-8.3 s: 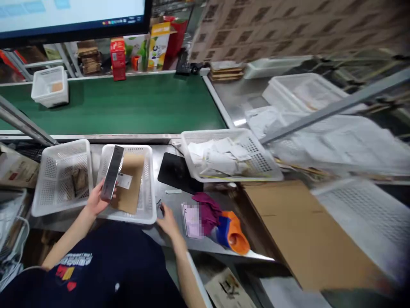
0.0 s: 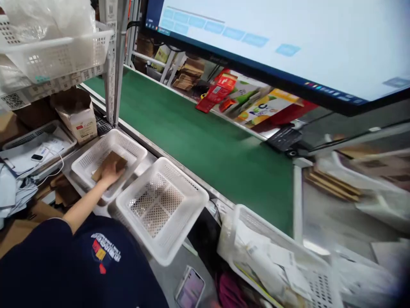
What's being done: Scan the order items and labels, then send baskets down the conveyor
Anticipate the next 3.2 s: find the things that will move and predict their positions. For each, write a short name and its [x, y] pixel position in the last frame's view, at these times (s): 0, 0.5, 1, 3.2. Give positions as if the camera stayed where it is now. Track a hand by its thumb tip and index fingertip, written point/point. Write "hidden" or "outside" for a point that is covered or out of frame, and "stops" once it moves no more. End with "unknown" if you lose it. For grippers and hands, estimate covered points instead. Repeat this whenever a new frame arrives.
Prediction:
gray handheld barcode scanner: hidden hidden [233, 296] [161, 216]
small brown cardboard sheet: [110, 165] [137, 159] [162, 199] [162, 199]
small labeled product in clear wrap: hidden [101, 169] [118, 162] [151, 183]
left hand: [122, 171]/[118, 169] [130, 157]/[131, 157] [120, 157]/[117, 157] [153, 177]/[154, 184]

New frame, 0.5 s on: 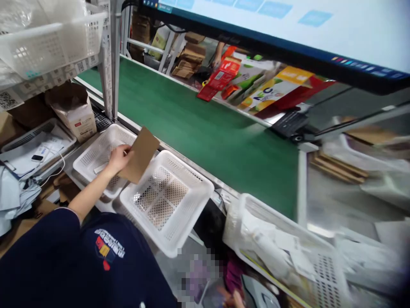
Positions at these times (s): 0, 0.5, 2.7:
gray handheld barcode scanner: hidden [244, 286] [167, 212]
small brown cardboard sheet: [139, 154] [167, 193] [167, 193]
small labeled product in clear wrap: [102, 168] [119, 158] [155, 178]
left hand: [132, 153]/[133, 153] [122, 153]/[118, 153] [156, 172]/[158, 179]

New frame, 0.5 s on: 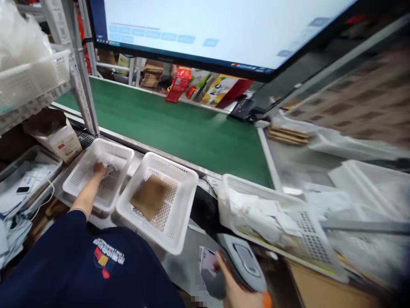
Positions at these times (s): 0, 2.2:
gray handheld barcode scanner: [242, 262] [161, 210]
small labeled product in clear wrap: [110, 170] [145, 181]
left hand: [111, 165]/[108, 166] [145, 176]/[148, 182]
right hand: [212, 250]/[225, 250] [155, 218]/[158, 211]

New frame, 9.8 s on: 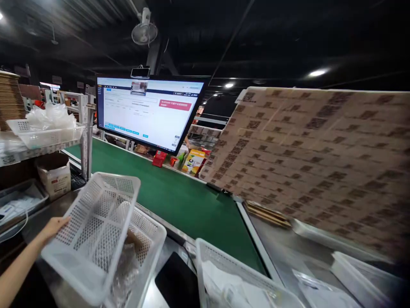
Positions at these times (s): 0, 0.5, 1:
gray handheld barcode scanner: hidden [128, 285] [127, 295]
white perforated plastic basket: [95, 233] [80, 220] [67, 209]
small labeled product in clear wrap: [126, 274] [126, 274] [118, 242]

